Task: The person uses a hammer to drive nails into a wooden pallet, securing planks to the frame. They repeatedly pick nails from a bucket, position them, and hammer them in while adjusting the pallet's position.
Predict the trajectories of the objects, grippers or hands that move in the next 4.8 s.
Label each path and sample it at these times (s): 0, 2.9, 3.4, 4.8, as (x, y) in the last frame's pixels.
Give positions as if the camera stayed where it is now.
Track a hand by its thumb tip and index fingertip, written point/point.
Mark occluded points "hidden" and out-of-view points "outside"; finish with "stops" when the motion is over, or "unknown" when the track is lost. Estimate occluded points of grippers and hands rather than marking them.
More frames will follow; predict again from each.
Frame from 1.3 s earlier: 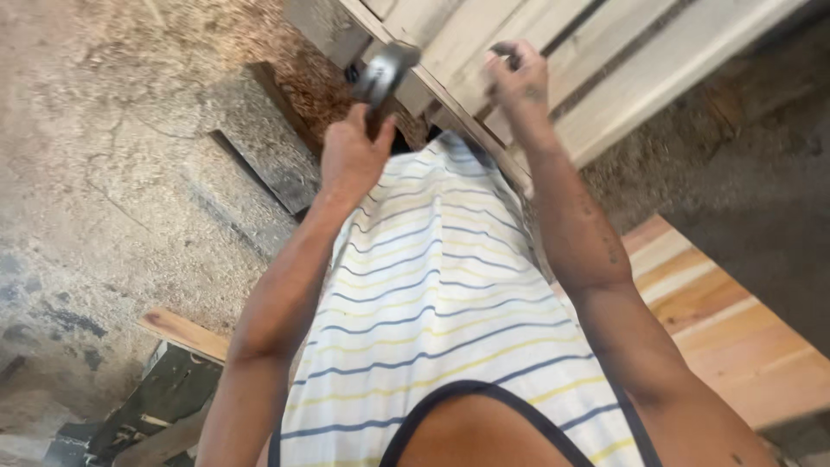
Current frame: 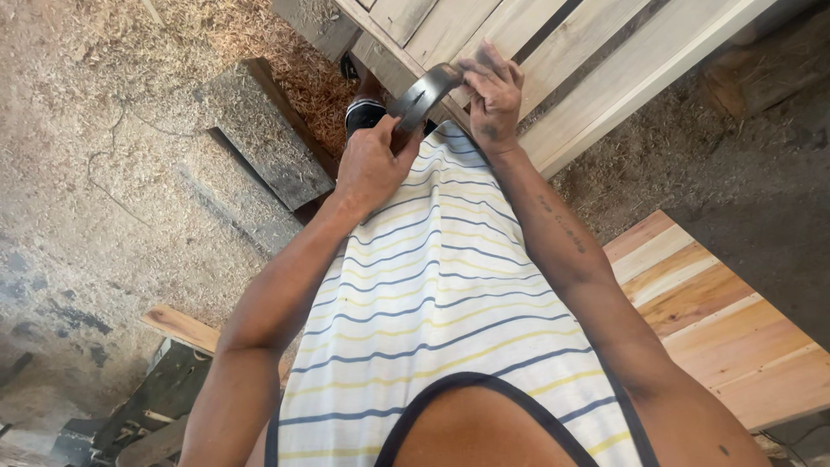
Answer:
claw hammer: (423, 96) (348, 185) (458, 152) (380, 169)
left hand: (419, 140)/(407, 133) (365, 217)/(353, 220) (461, 186)/(445, 192) (394, 192)/(380, 199)
right hand: (464, 77)/(458, 80) outside (505, 118)/(499, 118) (535, 98)/(527, 45)

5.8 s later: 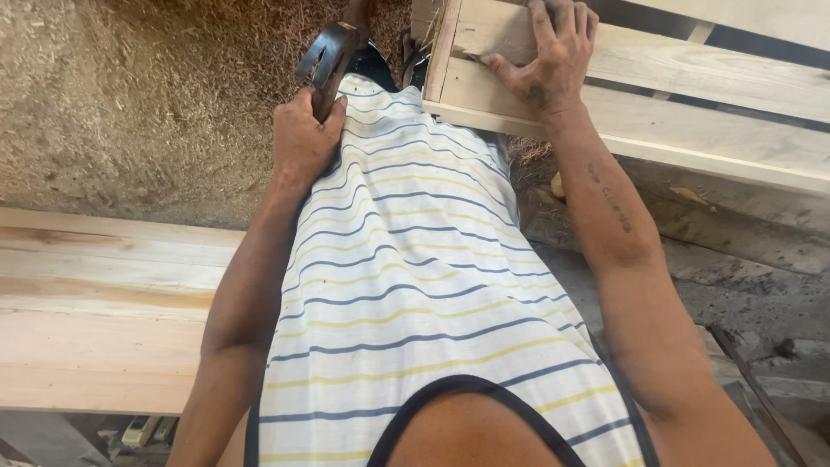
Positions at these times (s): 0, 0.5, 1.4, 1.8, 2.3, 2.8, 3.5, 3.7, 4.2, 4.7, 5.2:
claw hammer: (326, 54) (345, 38) (493, 76) (508, 87) (485, 104) (459, 43) (446, 38) (423, 120) (424, 62) (301, 41) (302, 49)
left hand: (343, 100)/(325, 110) (358, 80)/(342, 80) (450, 101)/(441, 81) (475, 112)/(469, 91) (464, 128)/(447, 102) (438, 79)/(413, 64) (425, 66)/(398, 54) (432, 96)/(413, 94) (402, 82)/(372, 72) (314, 71)/(293, 81) (314, 78)/(293, 86)
right hand: (492, 64)/(533, 6) (494, 66)/(533, 7) (502, 63)/(528, 19) (505, 60)/(539, 18) (504, 63)/(530, 16) (496, 64)/(534, 21) (498, 52)/(541, 0) (490, 70)/(533, 20) (504, 33)/outside outside (513, 3)/outside

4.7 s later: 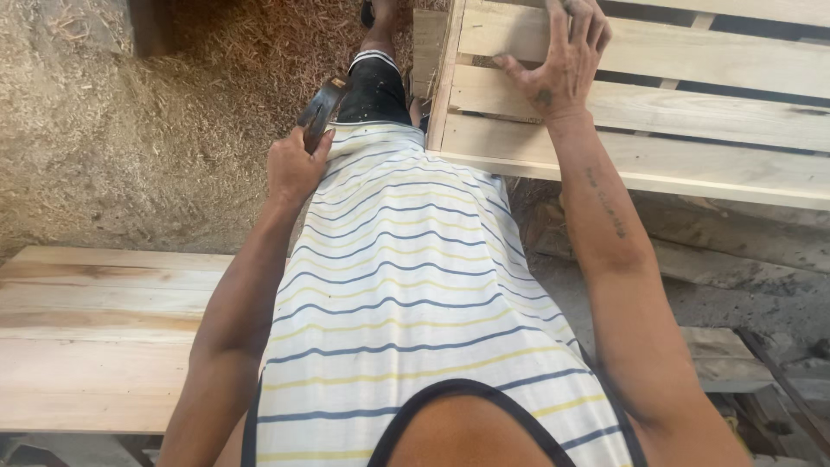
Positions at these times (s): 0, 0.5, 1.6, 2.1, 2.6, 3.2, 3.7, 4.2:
claw hammer: (320, 109) (321, 115) (450, 49) (485, 43) (458, 114) (457, 52) (444, 64) (443, 49)
left hand: (332, 134)/(314, 141) (332, 138)/(314, 145) (446, 88)/(421, 86) (468, 81)/(441, 68) (461, 113)/(438, 96) (454, 93)/(435, 73) (421, 91)/(395, 87) (416, 73)/(388, 72)

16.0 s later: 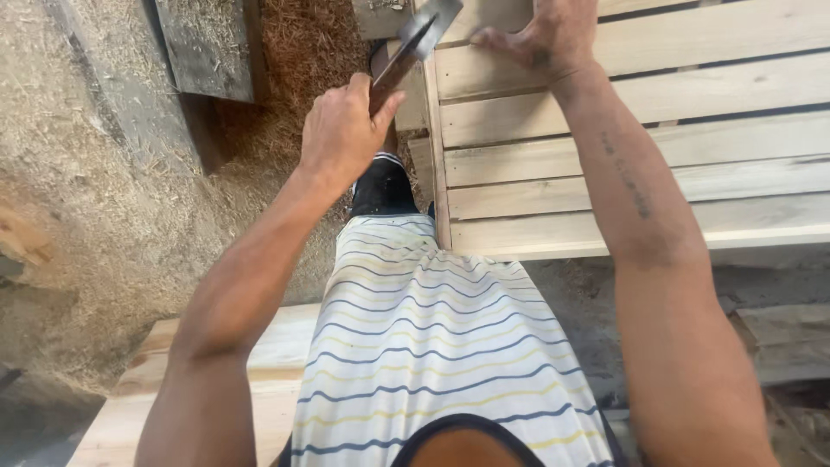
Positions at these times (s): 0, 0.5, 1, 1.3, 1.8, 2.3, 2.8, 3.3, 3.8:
claw hammer: (423, 31) (394, 96) (423, 32) (388, 51) outside outside hidden hidden hidden
left hand: (412, 108)/(383, 106) (412, 117)/(391, 105) (396, 95)/(375, 90) (330, 87)/(311, 72) outside outside unknown

